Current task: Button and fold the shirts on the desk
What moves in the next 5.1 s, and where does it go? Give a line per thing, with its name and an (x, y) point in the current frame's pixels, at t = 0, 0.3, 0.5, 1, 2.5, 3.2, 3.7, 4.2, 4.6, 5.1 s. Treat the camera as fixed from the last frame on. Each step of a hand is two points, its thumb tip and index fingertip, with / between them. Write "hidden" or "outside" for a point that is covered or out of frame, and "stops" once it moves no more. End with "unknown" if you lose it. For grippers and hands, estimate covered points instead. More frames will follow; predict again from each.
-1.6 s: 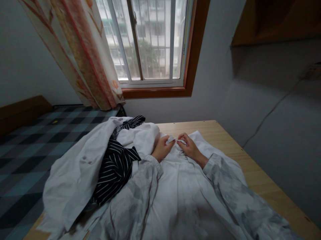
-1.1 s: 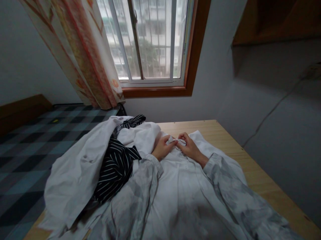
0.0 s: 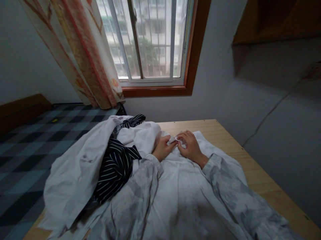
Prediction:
left hand: (179, 141)/(173, 146) (177, 140)/(174, 145) (177, 139)/(175, 142) (176, 140)/(173, 144) (177, 140)/(177, 137) (176, 140)/(175, 142) (175, 141)/(174, 143) (174, 136)/(173, 134) (170, 134)/(167, 130) (179, 148)/(177, 148)

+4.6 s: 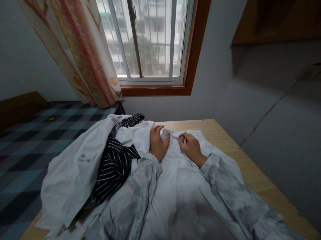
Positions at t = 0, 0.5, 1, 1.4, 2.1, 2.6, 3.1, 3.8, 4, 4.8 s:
left hand: (169, 133)/(166, 129) (178, 148)/(176, 148) (178, 144)/(179, 144) (180, 144)/(178, 145) (180, 143)/(180, 145) (179, 143)/(181, 146) (179, 144)/(181, 147) (178, 144)/(178, 149) (179, 143)/(179, 147) (179, 143)/(180, 146)

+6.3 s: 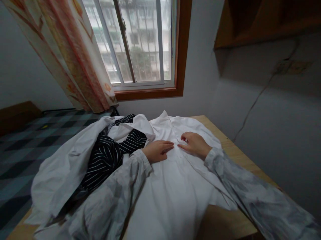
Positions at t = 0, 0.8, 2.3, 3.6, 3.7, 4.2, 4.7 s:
left hand: (164, 156)/(175, 149) (173, 140)/(173, 140) (174, 139)/(175, 140) (174, 142)/(175, 137) (174, 142)/(175, 138) (176, 140)/(176, 140) (175, 139)/(176, 139)
right hand: (180, 143)/(183, 140) (176, 136)/(176, 137) (175, 138)/(176, 138) stops

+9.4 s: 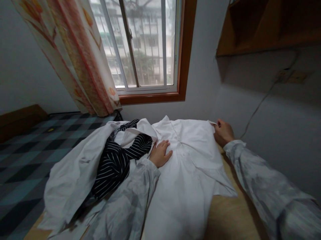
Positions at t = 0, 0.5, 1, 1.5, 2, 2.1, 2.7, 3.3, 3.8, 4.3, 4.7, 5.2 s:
white button-up shirt: (185, 169) (183, 170) (185, 170) (185, 169) (185, 170) (185, 170) (181, 157) (180, 153) stops
right hand: (212, 125)/(213, 127) (210, 136)/(208, 136) (227, 131)/(227, 128) (244, 120)/(243, 116) unknown

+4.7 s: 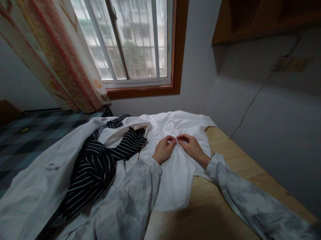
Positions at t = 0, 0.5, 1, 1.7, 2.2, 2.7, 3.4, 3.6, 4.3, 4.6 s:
right hand: (178, 141)/(177, 139) (178, 140)/(178, 138) (177, 140)/(176, 139) (178, 142)/(174, 140) (179, 142)/(174, 140) (179, 138)/(177, 137) (179, 138)/(176, 137) (178, 139)/(176, 137) (189, 160)/(187, 152) (193, 151)/(190, 147)

